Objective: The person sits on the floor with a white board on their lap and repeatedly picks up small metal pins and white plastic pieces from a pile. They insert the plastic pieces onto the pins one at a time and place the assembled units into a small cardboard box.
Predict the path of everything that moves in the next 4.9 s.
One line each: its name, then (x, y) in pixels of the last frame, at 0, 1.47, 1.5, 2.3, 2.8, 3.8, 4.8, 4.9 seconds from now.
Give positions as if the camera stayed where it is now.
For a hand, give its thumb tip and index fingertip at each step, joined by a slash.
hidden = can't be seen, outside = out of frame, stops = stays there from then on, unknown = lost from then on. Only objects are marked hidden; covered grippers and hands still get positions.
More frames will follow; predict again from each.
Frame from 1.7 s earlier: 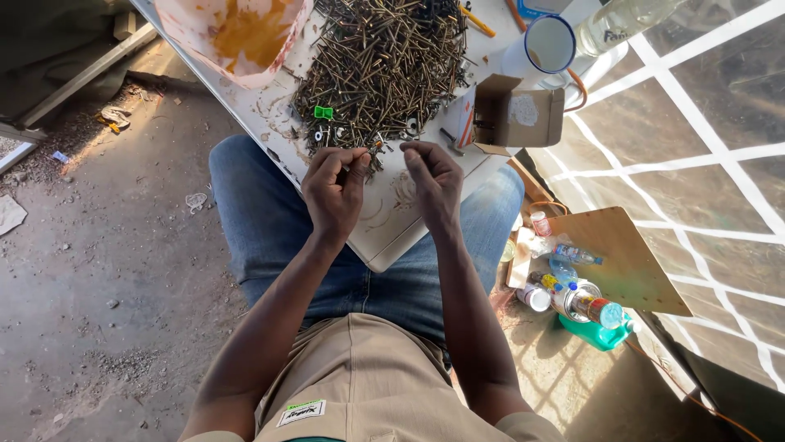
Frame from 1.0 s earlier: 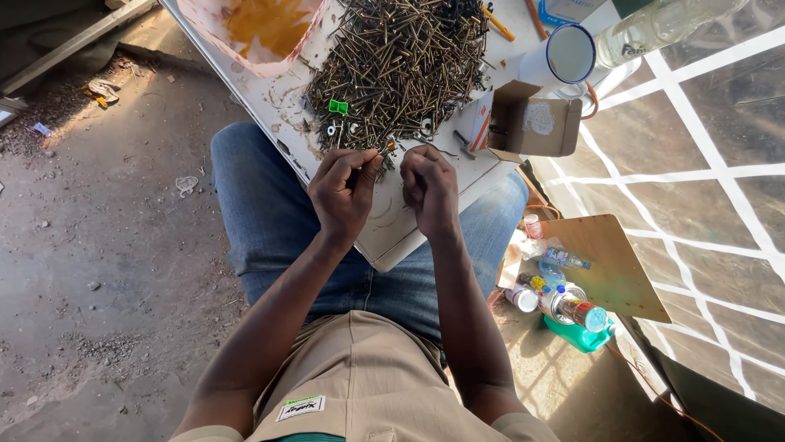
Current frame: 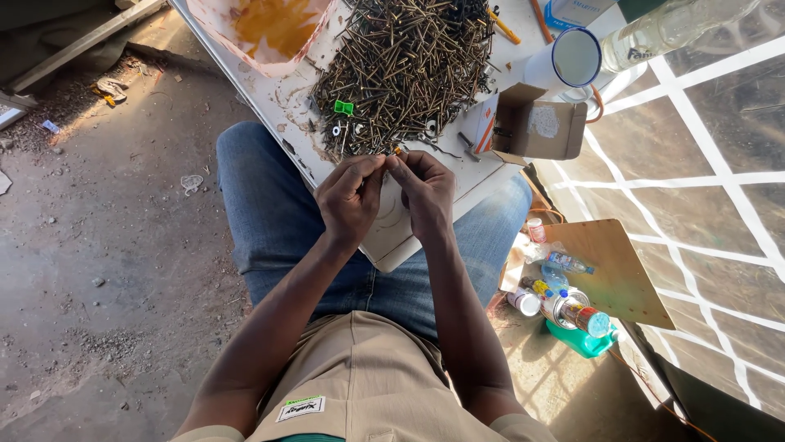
metal pin with orange plastic tip: (394, 153) (407, 163) (408, 162) (388, 147) (390, 148) (395, 146) (349, 140) (334, 137)
left hand: (384, 159)/(383, 158) (398, 165)/(396, 167) (398, 165)/(396, 167) (375, 157)/(378, 151) (377, 158)/(380, 154) (383, 156)/(384, 149) (342, 152)/(344, 149) (326, 152)/(330, 148)
right hand: (390, 158)/(393, 162) (399, 162)/(399, 169) (399, 162)/(399, 169) (382, 165)/(384, 158) (467, 89)/(472, 110) outside outside (466, 31)/(467, 33)

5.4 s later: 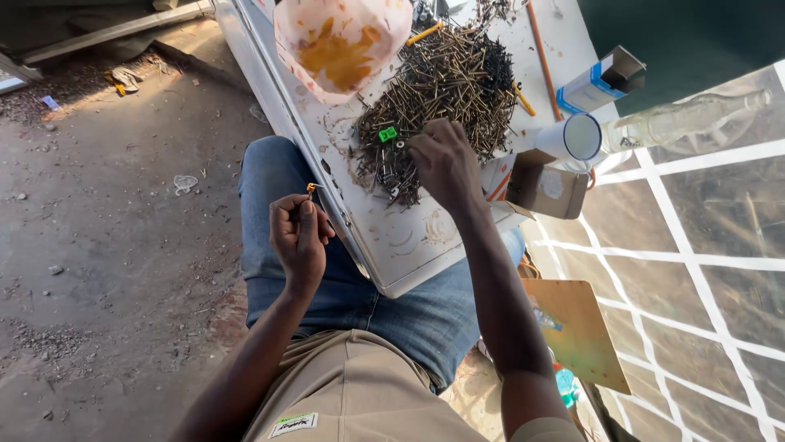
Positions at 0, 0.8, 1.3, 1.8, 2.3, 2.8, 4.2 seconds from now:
metal pin with orange plastic tip: (310, 192) (403, 206) (421, 190) (435, 201) (433, 199) (430, 173) (424, 169)
left hand: (305, 204)/(310, 201) (390, 203)/(390, 204) (416, 193)/(408, 196) (431, 202)/(421, 205) (430, 197)/(424, 200) (418, 169)/(418, 174) (409, 167)/(411, 170)
right hand: (410, 146)/(410, 146) (422, 186)/(428, 180) (451, 186)/(452, 183) (461, 184)/(461, 184) (467, 184)/(463, 188) (467, 186)/(461, 191) (444, 185)/(435, 180)

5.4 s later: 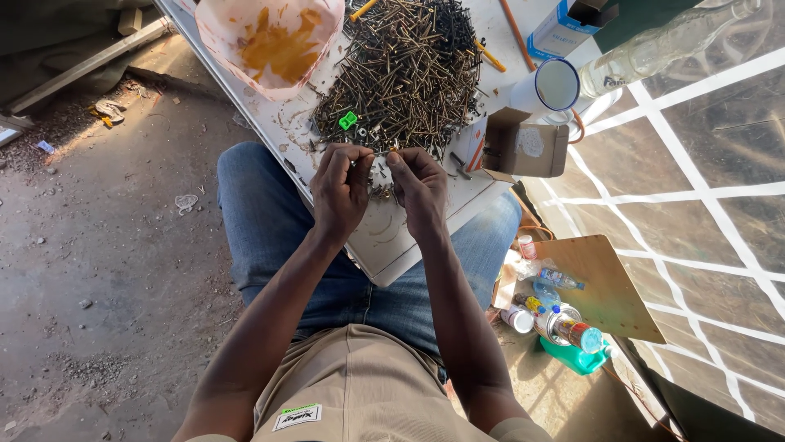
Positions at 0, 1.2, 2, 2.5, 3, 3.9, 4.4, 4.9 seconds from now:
metal pin with orange plastic tip: (384, 152) (388, 151) (383, 145) (392, 157) (379, 149) (381, 200) (374, 191) (384, 172)
left hand: (367, 151)/(368, 156) (376, 162)/(375, 161) (369, 157)/(370, 151) (380, 160)/(382, 155) (370, 157)/(370, 152) (369, 204)/(369, 202) (363, 196)/(363, 196) (374, 176)/(373, 177)
right hand: (393, 156)/(392, 164) (390, 152)/(390, 155) (392, 160)/(389, 156) (389, 162)/(394, 164) (443, 174)/(436, 188) (426, 207)/(427, 206) (444, 200)/(438, 207) (425, 193)/(418, 201)

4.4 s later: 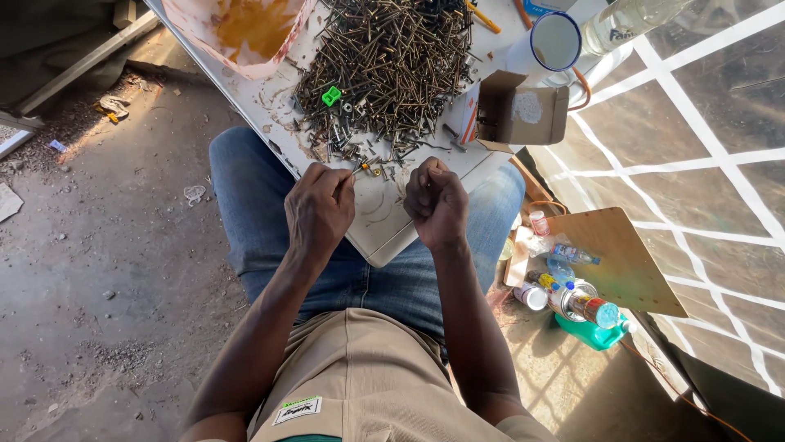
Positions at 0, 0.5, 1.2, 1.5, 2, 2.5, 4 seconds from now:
metal pin with orange plastic tip: (361, 168) (368, 147) (350, 155) (348, 153) (361, 182) (370, 153) (364, 149)
left hand: (349, 174)/(350, 174) (357, 152)/(357, 153) (340, 155)/(342, 156) (338, 157)/(340, 156) (351, 181)/(350, 183) (362, 155)/(360, 155) (357, 147)/(356, 150)
right hand: (432, 173)/(427, 182) (411, 167)/(405, 176) (381, 151)/(381, 144) (367, 184)/(370, 175) (385, 180)/(386, 182) (386, 181)/(388, 183) (403, 152)/(393, 154)

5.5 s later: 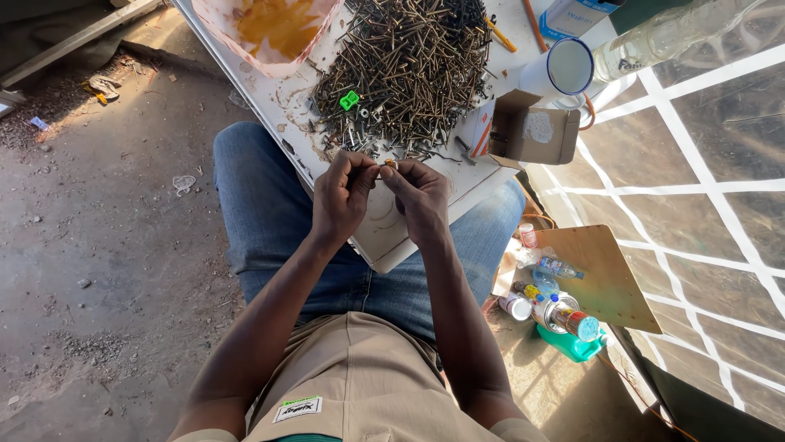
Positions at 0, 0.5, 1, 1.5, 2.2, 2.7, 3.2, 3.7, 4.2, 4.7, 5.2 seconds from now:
metal pin with orange plastic tip: (385, 163) (382, 162) (390, 166) (385, 172) (399, 148) (330, 125) (332, 141) (326, 143) (367, 145) (385, 151) (387, 147)
left hand: (374, 165)/(371, 168) (372, 167)/(369, 169) (381, 173)/(377, 172) (379, 172)/(375, 171) (387, 153)/(384, 156) (323, 128)/(319, 133) (324, 143)/(320, 147) (318, 142)/(318, 145) (356, 150)/(354, 146) (372, 153)/(369, 150) (375, 153)/(371, 150)
right hand: (380, 169)/(383, 171) (394, 165)/(391, 165) (390, 168)/(392, 174) (386, 165)/(389, 169) (427, 165)/(418, 173) (418, 169)/(411, 180) (416, 170)/(410, 182) (415, 170)/(410, 184) (401, 165)/(394, 165) (388, 156)/(384, 159) (384, 152)/(381, 157)

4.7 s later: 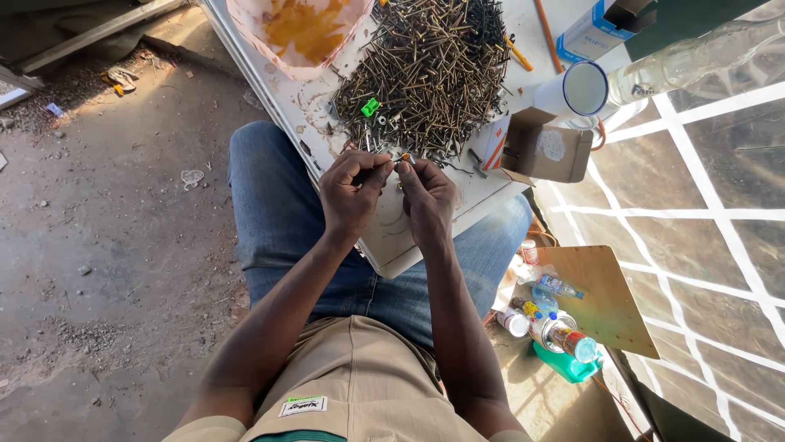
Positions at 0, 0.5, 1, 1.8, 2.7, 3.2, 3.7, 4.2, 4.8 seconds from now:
metal pin with orange plastic tip: (400, 158) (403, 155) (402, 156) (405, 155) (405, 157) (363, 150) (357, 132) (363, 128) (398, 159)
left hand: (388, 159)/(385, 156) (391, 160)/(387, 156) (391, 161)/(392, 155) (393, 161)/(394, 154) (397, 165)/(396, 159) (362, 153)/(361, 151) (350, 135)/(347, 135) (351, 131)/(351, 134) (390, 163)/(388, 161)
right hand: (403, 163)/(399, 166) (399, 159)/(396, 163) (422, 165)/(418, 173) (406, 158)/(406, 164) (401, 166)/(403, 164) (453, 180)/(442, 178) (465, 181)/(452, 185) (460, 177)/(447, 181) (396, 160)/(395, 161)

